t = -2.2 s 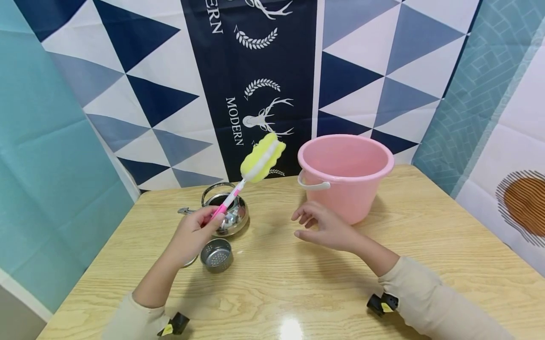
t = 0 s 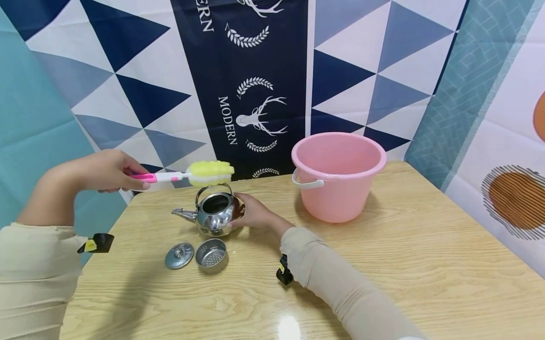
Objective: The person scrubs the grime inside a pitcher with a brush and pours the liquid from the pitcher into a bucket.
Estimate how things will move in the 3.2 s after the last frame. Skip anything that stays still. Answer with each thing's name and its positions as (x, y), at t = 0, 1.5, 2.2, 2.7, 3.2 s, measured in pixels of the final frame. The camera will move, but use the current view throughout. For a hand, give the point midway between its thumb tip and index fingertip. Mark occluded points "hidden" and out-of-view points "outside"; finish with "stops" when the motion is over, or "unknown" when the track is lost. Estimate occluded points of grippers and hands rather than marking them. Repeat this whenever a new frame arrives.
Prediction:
yellow sponge brush with pink and white handle: (181, 176) (190, 184) (196, 191) (195, 191) (197, 187)
left hand: (160, 188) (177, 179) (191, 186) (192, 189) (196, 186)

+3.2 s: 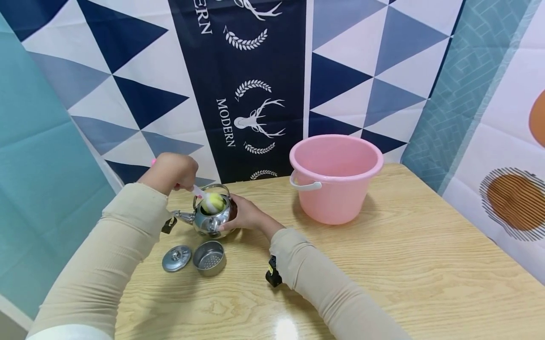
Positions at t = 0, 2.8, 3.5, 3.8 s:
yellow sponge brush with pink and white handle: (195, 190) (206, 192) (195, 197) (204, 195)
left hand: (194, 189) (206, 186) (196, 190) (204, 187)

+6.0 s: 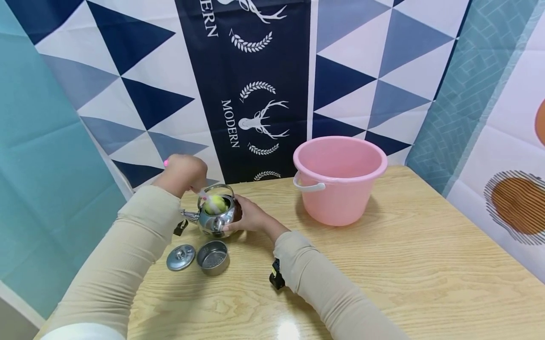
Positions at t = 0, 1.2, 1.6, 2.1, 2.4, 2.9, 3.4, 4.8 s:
left hand: (200, 187) (207, 186) (201, 198) (202, 200) (204, 192) (210, 187) (202, 196) (204, 197)

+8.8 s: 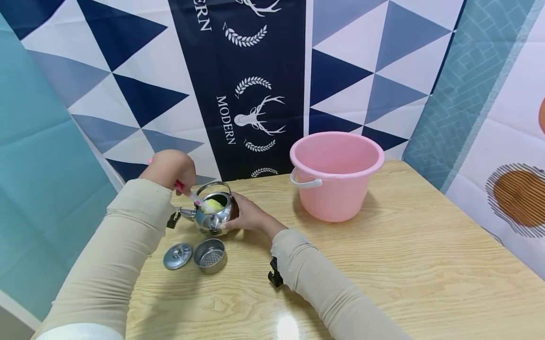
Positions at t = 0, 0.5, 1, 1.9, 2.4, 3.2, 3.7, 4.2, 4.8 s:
yellow sponge brush with pink and white handle: (192, 196) (196, 192) (199, 187) (195, 189) (192, 191) hidden hidden (195, 191) (205, 191)

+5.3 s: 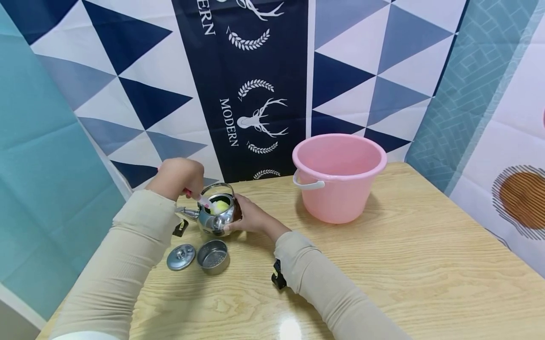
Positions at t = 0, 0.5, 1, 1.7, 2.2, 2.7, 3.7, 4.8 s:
yellow sponge brush with pink and white handle: (199, 197) (195, 195) (204, 191) (199, 199) (193, 198) (196, 193) (193, 190) (187, 185)
left hand: (201, 199) (195, 193) (203, 188) (198, 200) (192, 198) (194, 189) (191, 185) (182, 182)

